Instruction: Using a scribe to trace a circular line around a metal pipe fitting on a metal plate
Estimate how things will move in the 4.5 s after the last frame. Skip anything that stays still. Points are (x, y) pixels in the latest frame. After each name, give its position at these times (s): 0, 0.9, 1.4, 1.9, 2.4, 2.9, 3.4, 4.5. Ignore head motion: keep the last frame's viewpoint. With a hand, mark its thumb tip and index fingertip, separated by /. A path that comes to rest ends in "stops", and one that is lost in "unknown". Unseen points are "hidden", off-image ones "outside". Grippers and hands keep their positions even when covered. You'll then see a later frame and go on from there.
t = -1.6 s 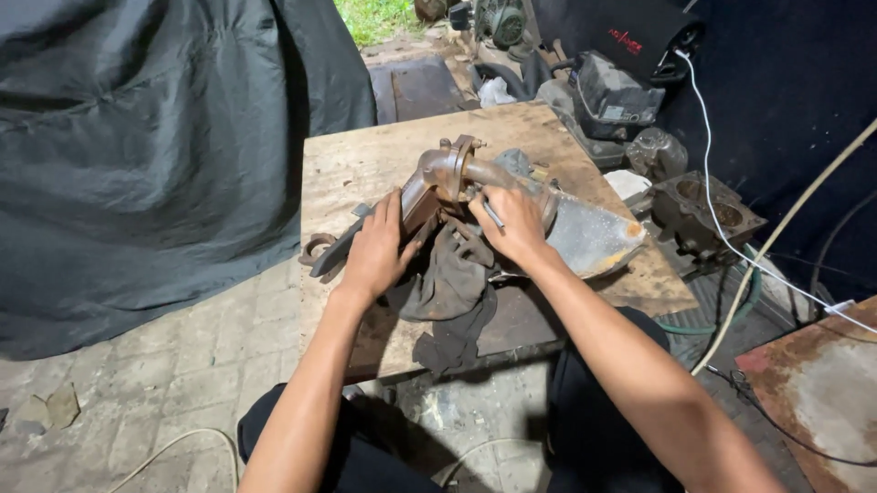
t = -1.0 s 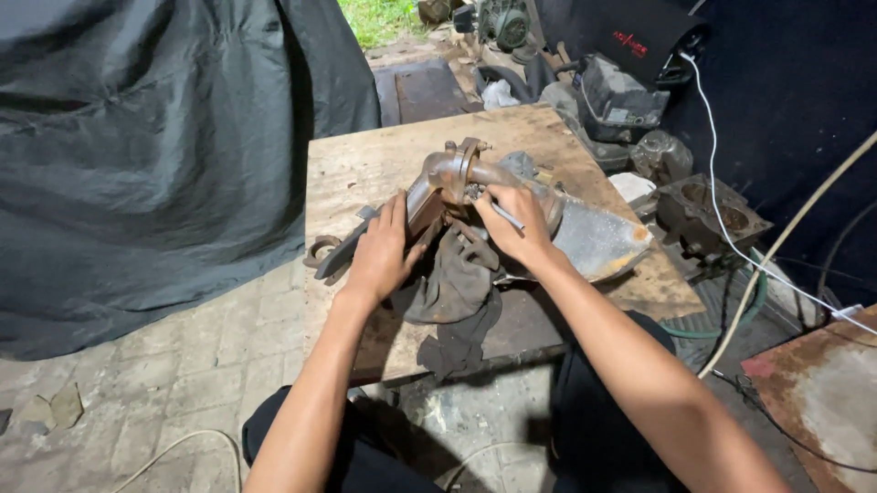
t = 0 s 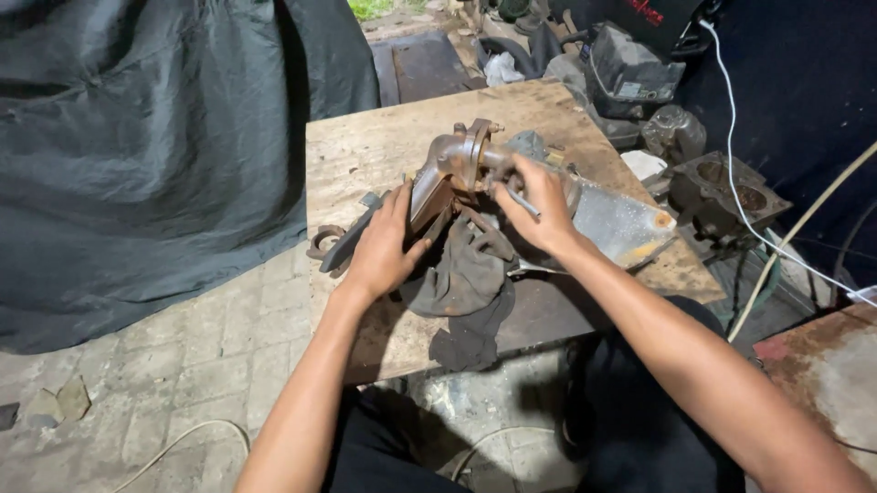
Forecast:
slim silver metal hand tool: (515, 196) (522, 206) (505, 229) (519, 197) (513, 177) (519, 163) stops
right hand: (495, 190)/(498, 183) (526, 226)/(522, 196) (522, 237)/(505, 215) (511, 203)/(505, 197) (504, 193)/(506, 172) (517, 163)/(514, 172) (508, 170)/(507, 169) (516, 160)/(518, 173)

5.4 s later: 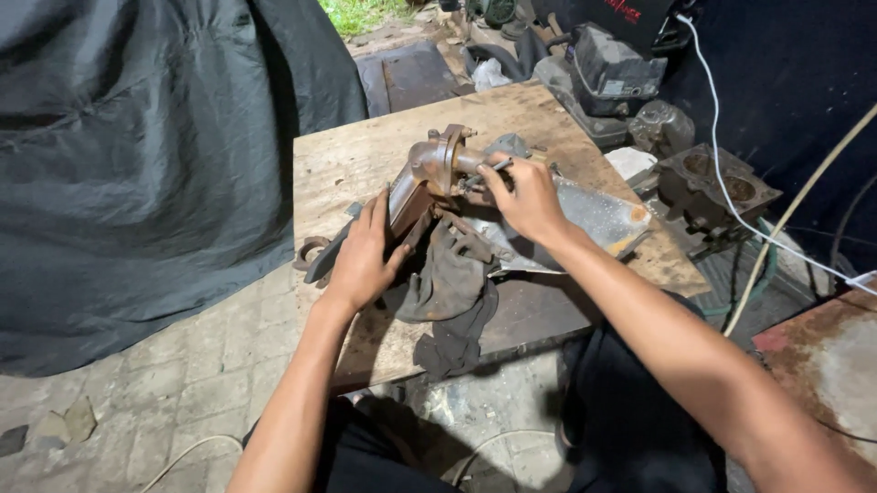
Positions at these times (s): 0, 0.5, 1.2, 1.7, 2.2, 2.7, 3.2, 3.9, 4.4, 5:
right hand: (479, 171)/(482, 175) (483, 161)/(484, 173) (464, 179)/(469, 183) (473, 177)/(474, 180) (476, 176)/(478, 176) (470, 179)/(473, 179) (471, 187)/(472, 185) (475, 177)/(477, 180) (474, 176)/(475, 183) (474, 179)/(478, 194)

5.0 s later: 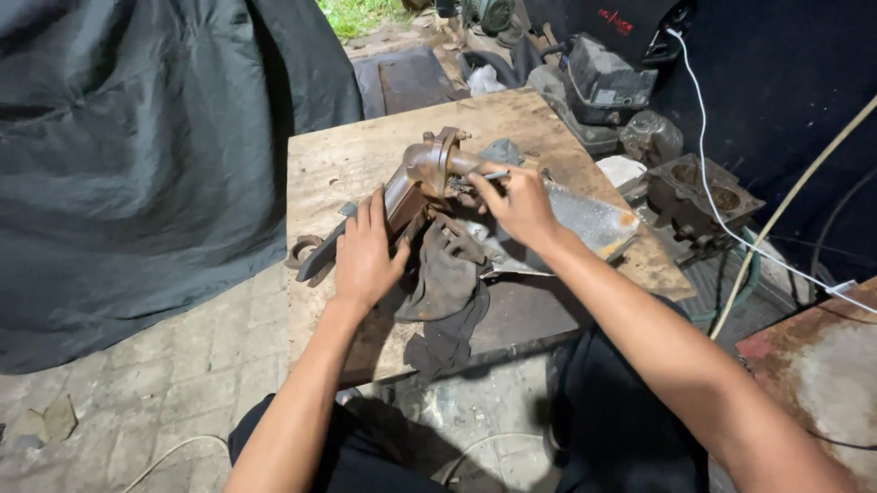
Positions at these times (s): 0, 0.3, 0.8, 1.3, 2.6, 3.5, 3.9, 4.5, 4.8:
slim silver metal hand tool: (482, 178) (484, 175) (481, 181) (482, 178) (479, 197) (485, 194) (493, 190) stops
right hand: (470, 181)/(473, 196) (474, 173)/(470, 186) (472, 180)/(473, 180) (472, 179)/(473, 175) (472, 199)/(470, 197) (473, 197)/(476, 199) (476, 185)/(471, 189) (475, 186)/(470, 189) (482, 176)/(464, 172)

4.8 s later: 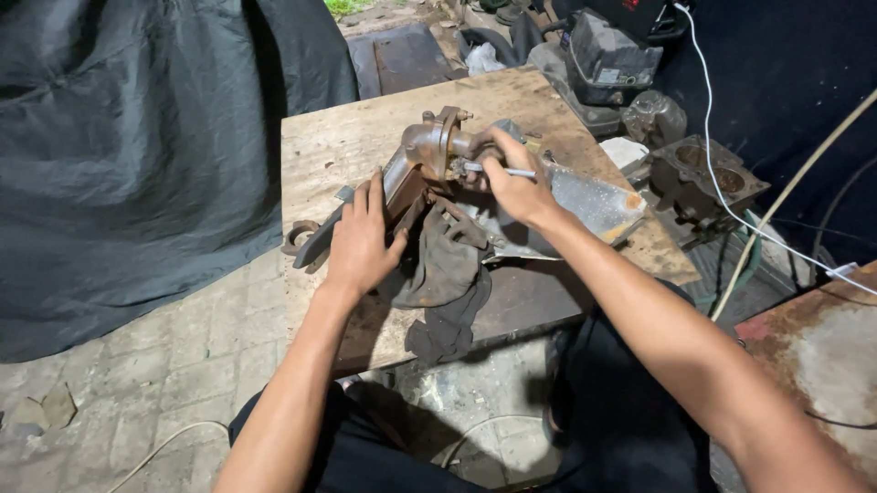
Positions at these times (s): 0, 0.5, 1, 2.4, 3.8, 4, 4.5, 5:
slim silver metal hand tool: (497, 170) (505, 132) (503, 132) (505, 130) (497, 141) (506, 133) (501, 143) (490, 155)
right hand: (483, 158)/(464, 154) (495, 119)/(480, 126) (492, 115)/(481, 121) (494, 116)/(480, 119) (478, 133)/(467, 144) (493, 120)/(477, 126) (483, 130)/(472, 138) (467, 149)/(458, 160)

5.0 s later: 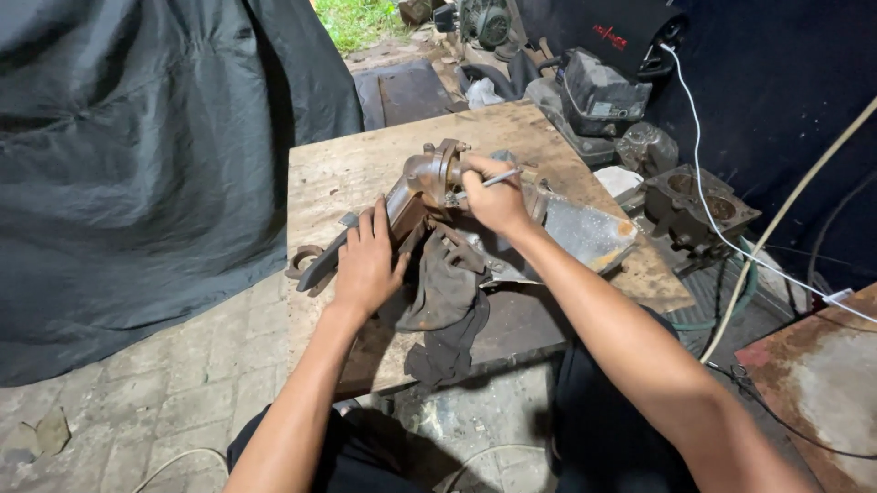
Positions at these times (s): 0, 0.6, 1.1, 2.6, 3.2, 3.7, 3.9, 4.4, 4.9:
right hand: (466, 176)/(457, 187) (463, 178)/(457, 188) (467, 171)/(457, 178) (474, 169)/(463, 175) (459, 179)/(454, 183) (469, 174)/(458, 173) (445, 191)/(439, 185) (478, 161)/(468, 168) (471, 171)/(461, 178)

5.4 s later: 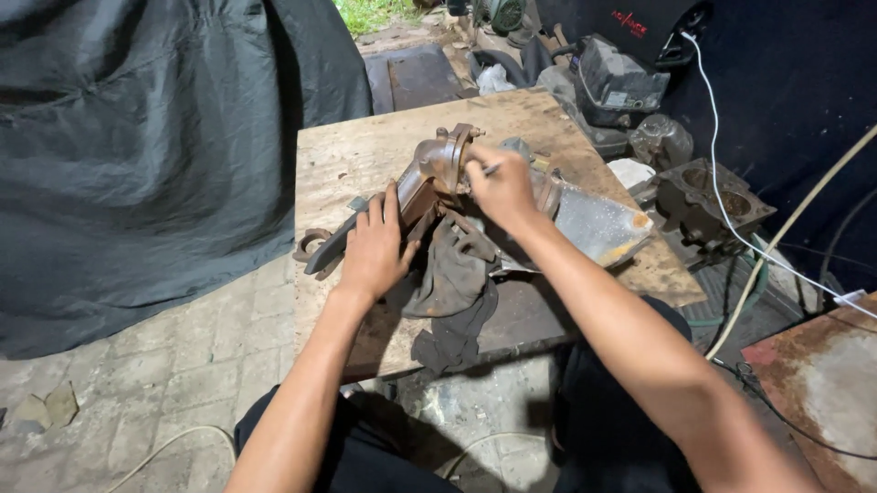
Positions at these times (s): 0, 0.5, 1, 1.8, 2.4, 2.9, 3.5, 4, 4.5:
slim silver metal hand tool: (486, 173) (482, 174) (479, 176) (486, 163) (508, 151) (530, 139) (495, 182) stops
right hand: (469, 167)/(462, 172) (458, 174)/(452, 171) (466, 169)/(462, 171) (472, 158)/(467, 162) (458, 175)/(449, 163) (517, 118)/(493, 139) (487, 176)/(478, 188) stops

